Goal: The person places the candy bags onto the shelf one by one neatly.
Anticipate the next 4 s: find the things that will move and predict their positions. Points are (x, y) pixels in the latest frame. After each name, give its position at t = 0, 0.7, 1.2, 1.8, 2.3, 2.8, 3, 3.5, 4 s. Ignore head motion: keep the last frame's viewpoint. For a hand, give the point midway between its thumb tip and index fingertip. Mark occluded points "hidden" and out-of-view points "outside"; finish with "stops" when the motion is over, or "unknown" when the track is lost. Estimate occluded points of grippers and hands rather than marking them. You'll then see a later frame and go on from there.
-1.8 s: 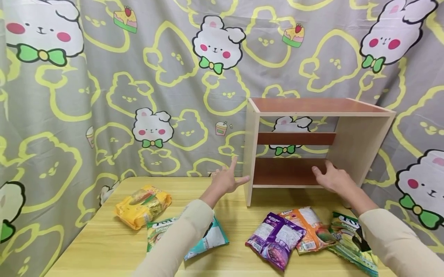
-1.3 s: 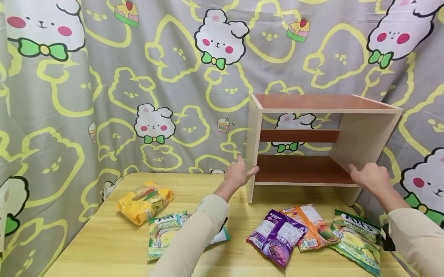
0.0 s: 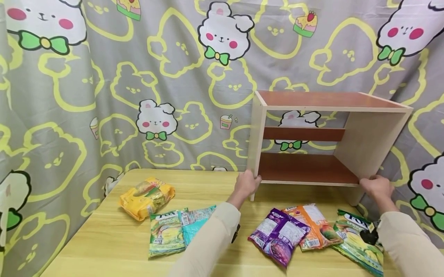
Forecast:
small wooden shelf with red-brown boards: (321, 144) (320, 144) (320, 143) (319, 143) (311, 144) (293, 144) (284, 144) (263, 144) (252, 143)
left hand: (258, 177) (258, 180) (258, 181) (257, 182) (247, 182) (228, 182) (221, 182) (204, 181) (197, 179)

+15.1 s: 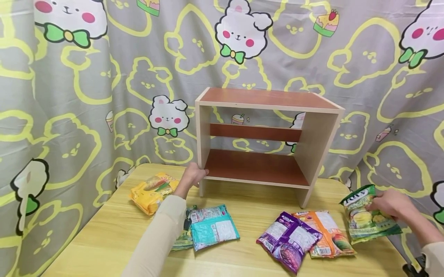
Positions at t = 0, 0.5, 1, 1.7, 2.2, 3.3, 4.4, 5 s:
green and yellow Fox's candy bag: (369, 215) (354, 208) (340, 212) (314, 212) (292, 203) (293, 145) (300, 94) (288, 93)
right hand: (373, 208) (363, 204) (348, 202) (318, 202) (295, 193) (296, 132) (308, 81) (304, 86)

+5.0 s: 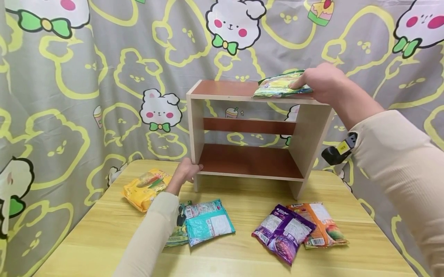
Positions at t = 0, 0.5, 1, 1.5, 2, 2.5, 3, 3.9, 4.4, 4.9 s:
green and yellow Fox's candy bag: (282, 85) (276, 86) (275, 87) (273, 86) (277, 86) (271, 86) (245, 85) (220, 83) (216, 83) (216, 83)
right hand: (299, 78) (297, 89) (302, 87) (273, 83) (270, 97) (266, 97) (236, 97) (211, 98) (207, 96) (206, 98)

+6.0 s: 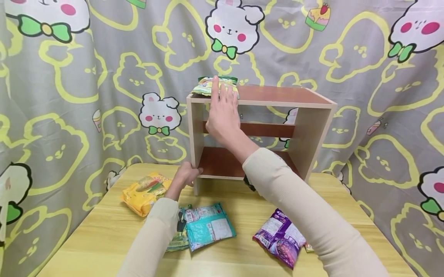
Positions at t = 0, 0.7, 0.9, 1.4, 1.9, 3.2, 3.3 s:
right hand: (214, 96) (234, 90) (245, 89) (269, 120) (286, 152) (325, 210) (325, 213)

